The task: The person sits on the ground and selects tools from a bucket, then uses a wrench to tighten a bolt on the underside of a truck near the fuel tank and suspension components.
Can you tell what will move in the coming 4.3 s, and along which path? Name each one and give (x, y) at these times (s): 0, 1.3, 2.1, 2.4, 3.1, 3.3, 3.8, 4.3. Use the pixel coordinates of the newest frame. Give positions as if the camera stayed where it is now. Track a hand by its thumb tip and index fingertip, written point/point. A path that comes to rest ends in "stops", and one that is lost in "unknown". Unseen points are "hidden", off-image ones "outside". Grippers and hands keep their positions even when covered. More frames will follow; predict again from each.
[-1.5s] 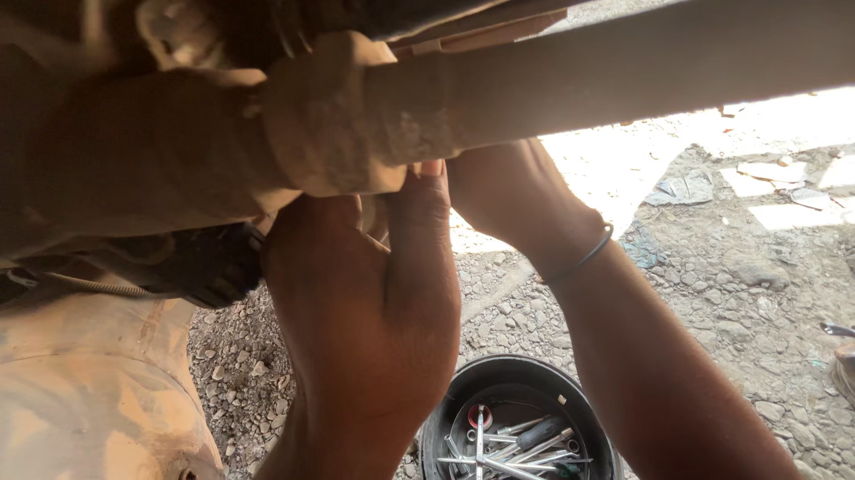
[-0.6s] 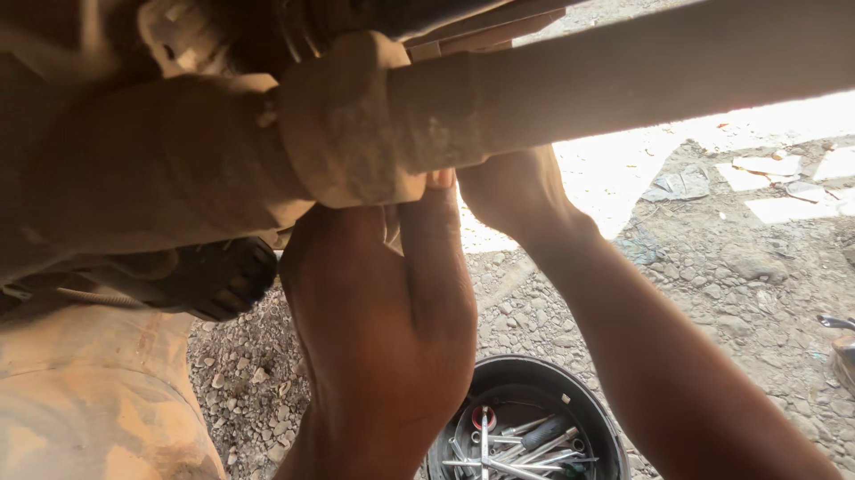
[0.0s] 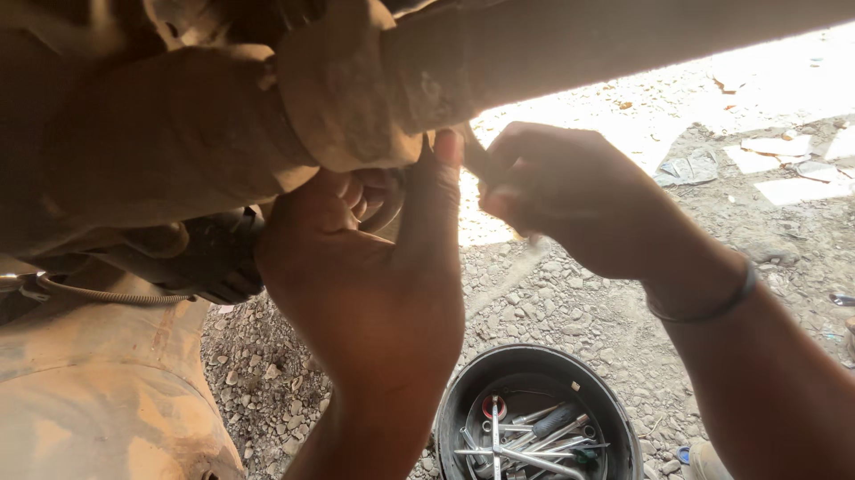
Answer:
large steel open-ended wrench: (489, 169) (554, 146) (526, 138) (518, 135) (516, 99) (510, 94) (529, 136) (531, 132)
left hand: (454, 132)/(424, 160) (434, 203)/(419, 136) (438, 223)/(380, 106) (449, 237)/(380, 103) (468, 245)/(377, 95) (475, 248)/(367, 89) (477, 260)/(383, 113) (468, 256)/(392, 114)
right hand: (495, 205)/(488, 209) (513, 139)/(477, 116) (540, 156)/(511, 115) (535, 145)/(496, 96) (499, 115)/(479, 69) (496, 112)/(476, 73) (518, 150)/(486, 101) (509, 153)/(490, 118)

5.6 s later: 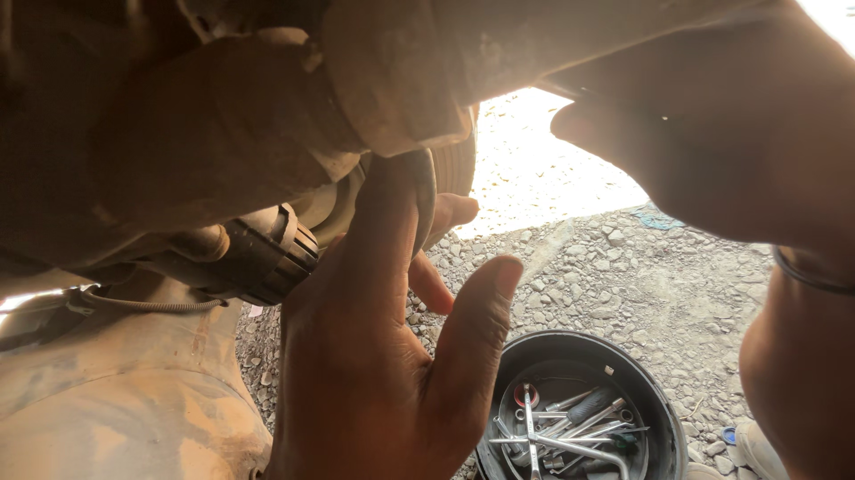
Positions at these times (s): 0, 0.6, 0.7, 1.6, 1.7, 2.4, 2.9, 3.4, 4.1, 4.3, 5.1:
large steel open-ended wrench: (588, 93) hidden hidden (563, 140) (586, 141) (599, 267) (754, 157) outside outside outside (620, 190)
left hand: (515, 266)/(418, 127) (514, 276)/(405, 118) (518, 273)/(408, 116) (510, 256)/(461, 147) (512, 256)/(472, 168) (520, 219)/(478, 110) (516, 216)/(479, 113) (512, 221)/(477, 115) (509, 228)/(474, 125) (511, 231)/(477, 127) (522, 232)/(482, 109)
right hand: (576, 132)/(556, 91) (553, 126)/(547, 97) (535, 103)/(533, 84) (572, 140)/(555, 160) (584, 128)/(560, 142) (534, 236)/(530, 205) (598, 153)/(639, 90) outside outside outside (552, 158)/(551, 93)

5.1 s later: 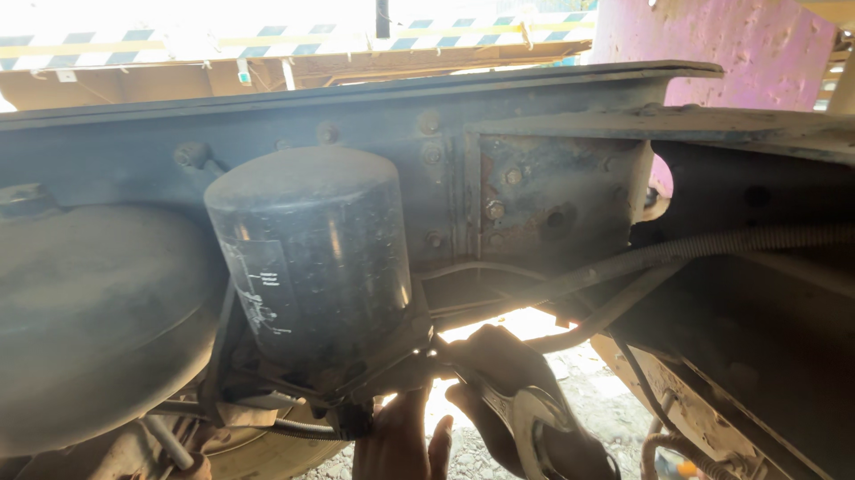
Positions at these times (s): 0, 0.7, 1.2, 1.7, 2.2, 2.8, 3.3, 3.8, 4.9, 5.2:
large steel open-ended wrench: (492, 397) (454, 237) (459, 234) (495, 409) (464, 240) (449, 261) (450, 228) (459, 332) (450, 216) (481, 321)
left hand: (445, 421)/(430, 352) (446, 406)/(424, 377) (455, 392)/(433, 359) (442, 390)/(434, 380) (441, 390)/(429, 384) (445, 393)/(432, 383) (449, 398)/(432, 387) (451, 395)/(434, 374) (449, 401)/(431, 382) (450, 400)/(431, 390)
right hand: (464, 380)/(462, 352) (434, 240)/(440, 261) (443, 229)/(438, 235) (443, 393)/(446, 362) (444, 243)/(441, 253) (422, 276)/(433, 292) (431, 229)/(432, 241) (430, 320)/(438, 317) (435, 207)/(436, 212) (450, 302)/(456, 285)

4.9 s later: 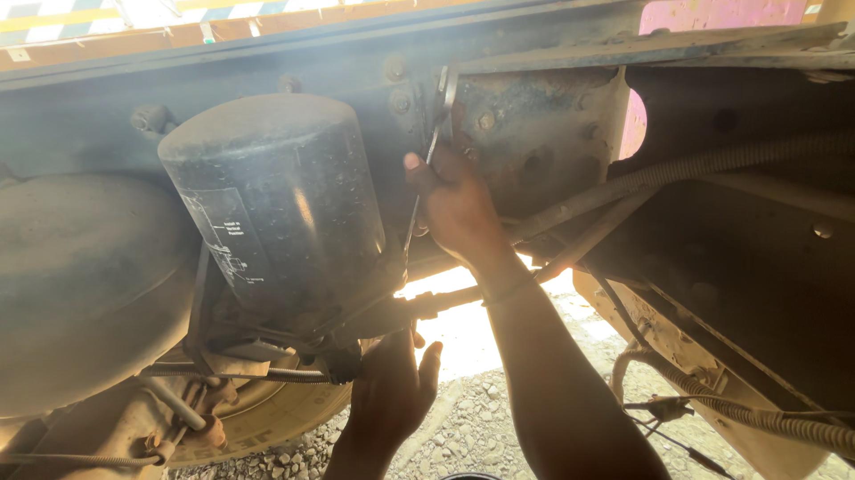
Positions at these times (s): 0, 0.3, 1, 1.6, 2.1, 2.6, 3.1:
large steel open-ended wrench: (426, 167) (460, 264) (427, 169) (464, 367) (419, 142) (431, 190) (471, 279)
right hand: (409, 158)/(412, 165) (427, 249)/(434, 233) (413, 169)/(418, 179) (432, 329)/(433, 300) (401, 148)/(412, 160) (419, 191)/(426, 196) (440, 304)/(453, 260)

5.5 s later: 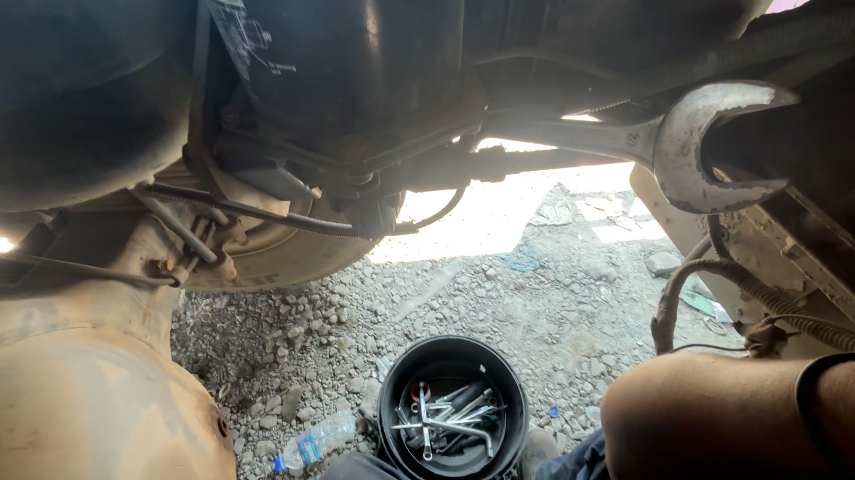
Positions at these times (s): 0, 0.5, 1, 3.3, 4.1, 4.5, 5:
large steel open-ended wrench: (608, 139) (608, 139) (593, 141) hidden (694, 148) (592, 18) (494, 21)

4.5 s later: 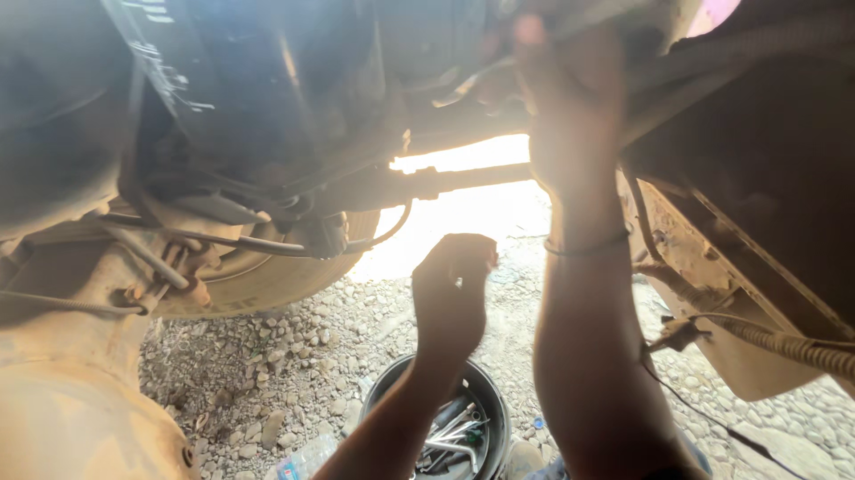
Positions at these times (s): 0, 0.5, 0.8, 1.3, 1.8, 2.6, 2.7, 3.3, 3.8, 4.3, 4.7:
large steel open-ended wrench: (541, 43) (454, 39) (447, 40) (489, 195) (456, 50) (476, 190) (495, 173) (441, 36) (484, 196) (459, 42) (448, 49)
left hand: (488, 234)/(494, 225) (461, 113)/(471, 72) (456, 120)/(473, 79) (455, 182)/(478, 125) (466, 121)/(476, 102) (480, 151)/(491, 120) (483, 153)/(495, 121) (459, 129)/(473, 103) (465, 162)/(480, 126) (466, 127)/(479, 109) (474, 141)/(480, 125)
right hand: (521, 29)/(527, 25) (427, 26)/(425, 35) (421, 47)/(425, 40) (428, 170)/(442, 128) (445, 21)/(442, 29) (427, 183)/(446, 131) (447, 161)/(448, 130) outside/(436, 31) (446, 191)/(462, 141) outside/(449, 29) (442, 24)/(446, 64)

